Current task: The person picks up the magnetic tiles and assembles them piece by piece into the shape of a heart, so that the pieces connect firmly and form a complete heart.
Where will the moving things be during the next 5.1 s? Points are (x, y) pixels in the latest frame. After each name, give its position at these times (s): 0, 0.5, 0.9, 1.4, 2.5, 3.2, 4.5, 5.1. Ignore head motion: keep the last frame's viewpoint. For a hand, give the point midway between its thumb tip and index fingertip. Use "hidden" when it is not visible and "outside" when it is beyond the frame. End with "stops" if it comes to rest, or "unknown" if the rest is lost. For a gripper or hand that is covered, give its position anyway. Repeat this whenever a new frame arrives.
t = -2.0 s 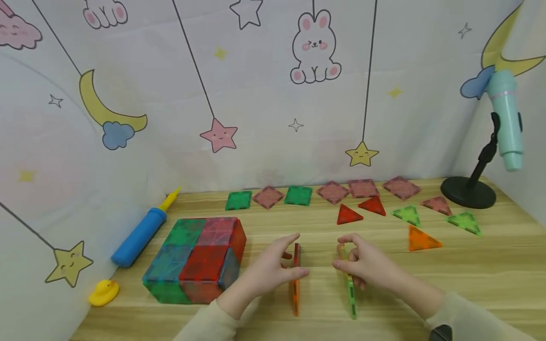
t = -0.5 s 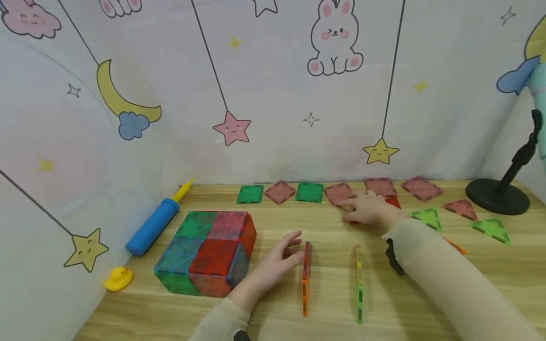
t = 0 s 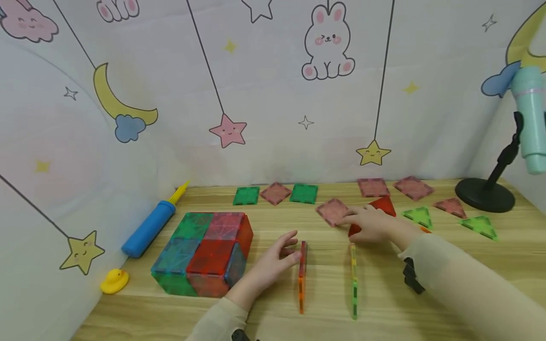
purple, red and orange trapezoid tile panel: (303, 276) (303, 276) (303, 276) (303, 276) (307, 264) (309, 263) (314, 277) (314, 278)
pink square tile: (334, 211) (346, 218) (345, 218) (349, 219) (327, 229) (330, 233) (332, 243) (332, 243)
red triangle tile: (356, 229) (364, 232) (366, 233) (395, 247) stops
left hand: (295, 239) (295, 239) (295, 239) (295, 240) (303, 236) (308, 233) (313, 247) (313, 248)
right hand: (337, 228) (353, 227) (354, 226) (373, 224) (323, 224) (335, 227) (320, 206) (315, 211)

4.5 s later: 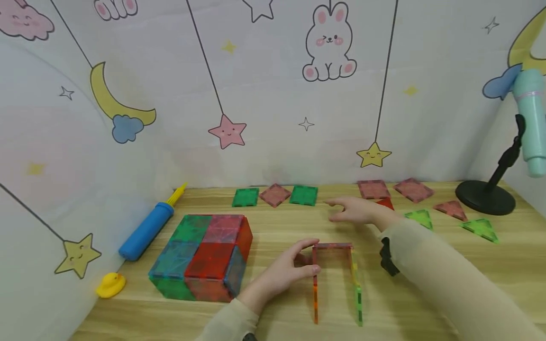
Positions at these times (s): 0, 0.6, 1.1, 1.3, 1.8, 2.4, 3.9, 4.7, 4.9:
purple, red and orange trapezoid tile panel: (316, 281) (316, 282) (316, 281) (316, 281) (317, 280) (317, 285) (337, 289) stops
green square tile: (304, 195) (305, 197) (340, 220) (341, 220) (348, 218) (337, 261) (358, 265) stops
pink square tile: (275, 195) (275, 195) (275, 195) (275, 195) (275, 195) (275, 195) (285, 204) (299, 220) (311, 216)
left hand: (313, 250) (314, 251) (313, 250) (313, 250) (313, 250) (312, 249) (294, 209) (287, 217) (297, 213)
right hand: (321, 208) (315, 213) (343, 231) (343, 226) (346, 220) (341, 261) (361, 269) (360, 268) (357, 237)

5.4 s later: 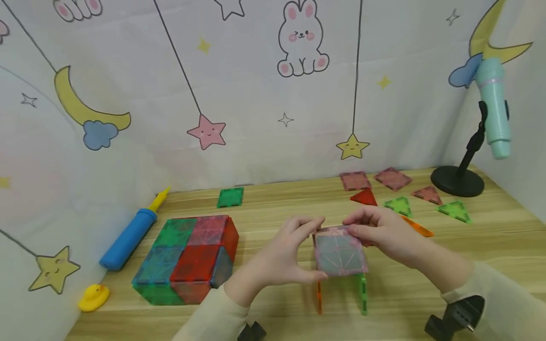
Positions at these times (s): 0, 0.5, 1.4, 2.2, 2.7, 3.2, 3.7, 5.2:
purple, red and orange trapezoid tile panel: (319, 286) (320, 287) (326, 280) (325, 290) (327, 276) (324, 257) (320, 254) (235, 247)
pink, yellow and green trapezoid tile panel: (363, 289) (365, 294) hidden hidden hidden (334, 279) (327, 278) hidden
green square tile: (338, 252) (338, 249) (338, 250) (324, 263) (323, 250) (323, 237) (322, 234) (258, 252)
pink square tile: (340, 252) (342, 285) (357, 289) (357, 273) hidden hidden hidden (236, 285)
left hand: (320, 242) (320, 268) (322, 271) (305, 264) (302, 254) (300, 253) (290, 242) (224, 250)
right hand: (339, 227) (347, 269) (353, 257) (333, 266) (333, 251) (334, 239) (335, 243) (249, 251)

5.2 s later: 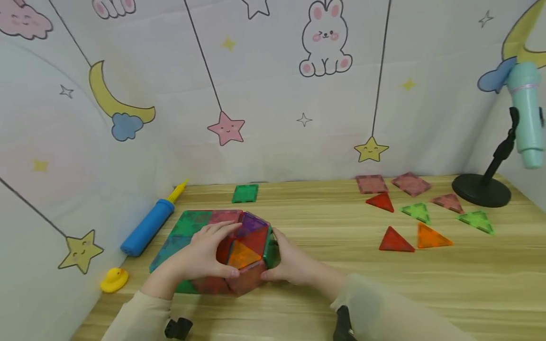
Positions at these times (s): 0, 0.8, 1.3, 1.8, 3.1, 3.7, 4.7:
purple, red and orange trapezoid tile panel: (249, 242) (258, 240) (247, 221) (239, 231) stops
green square tile: (271, 248) (271, 251) (265, 246) (262, 237) stops
pink square tile: (248, 278) (252, 286) (244, 276) (237, 265) stops
red triangle tile: (395, 241) (389, 243) (383, 234) (376, 219) (334, 251) (343, 242) (343, 242)
red triangle tile: (381, 202) (381, 202) (381, 202) (377, 200) (352, 256) (350, 255) (366, 248)
orange triangle tile: (430, 238) (430, 238) hidden hidden hidden (368, 248) (385, 241)
green square tile: (245, 193) (245, 193) (245, 193) (245, 193) (245, 193) (245, 193) (278, 204)
multicolored magnetic tile box: (198, 248) (199, 249) (195, 244) (192, 237) stops
left hand: (239, 244) (267, 251) (271, 244) (320, 246) (329, 254) (305, 207) (287, 201)
right hand: (263, 247) (367, 243) (376, 229) (367, 213) unknown

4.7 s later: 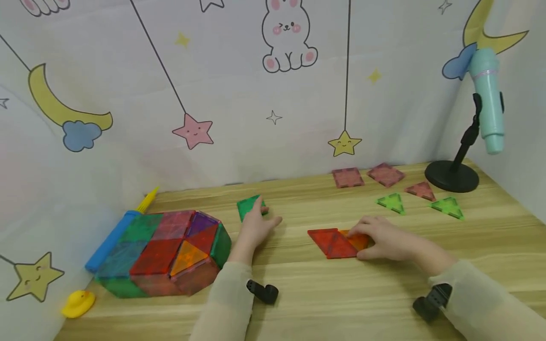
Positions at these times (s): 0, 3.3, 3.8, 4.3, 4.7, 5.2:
red triangle tile: (322, 239) (273, 288) (274, 288) (273, 289) (278, 291) (283, 292)
red triangle tile: (340, 247) (288, 269) stops
orange triangle tile: (357, 240) (299, 253) (299, 252) (301, 256) (298, 251) (295, 247)
green square tile: (251, 207) (284, 219) stops
lime green triangle tile: (392, 202) (392, 202) (373, 207) (359, 221) (347, 231) (329, 251)
lime green triangle tile: (449, 207) (449, 207) (391, 213) (376, 226) (359, 241) (343, 263)
pink triangle tile: (421, 190) (415, 199) (397, 205) hidden hidden hidden
left hand: (262, 203) (293, 254) (292, 254) (292, 254) (292, 250) (291, 245)
right hand: (344, 246) (409, 199) (381, 209) (364, 223) (346, 235) (332, 257)

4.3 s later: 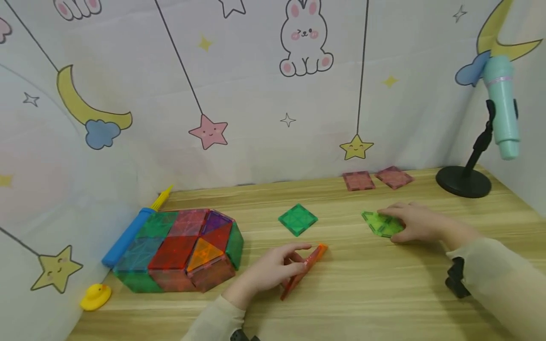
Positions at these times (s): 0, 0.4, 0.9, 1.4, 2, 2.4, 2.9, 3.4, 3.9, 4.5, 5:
red triangle tile: (290, 286) (295, 288) (299, 288) (299, 288) (299, 289) (300, 289) (301, 289) (306, 297) (301, 293) (308, 300) (308, 300)
orange triangle tile: (317, 255) (313, 250) (310, 246) (311, 245) (310, 245) (311, 245) (309, 245) (313, 251) (310, 249) (306, 251) (305, 251)
lime green triangle tile: (375, 222) (364, 231) (346, 249) (344, 247) (346, 247) (344, 249) stops
lime green triangle tile: (390, 227) (374, 241) (358, 262) (355, 260) (355, 261) (352, 263) (353, 272) stops
pink triangle tile: hidden hidden hidden (381, 280) (382, 284) (377, 286) (364, 299) (356, 300) stops
right hand: (376, 225) (358, 237) (344, 258) (345, 251) (344, 253) (345, 255) (335, 245) stops

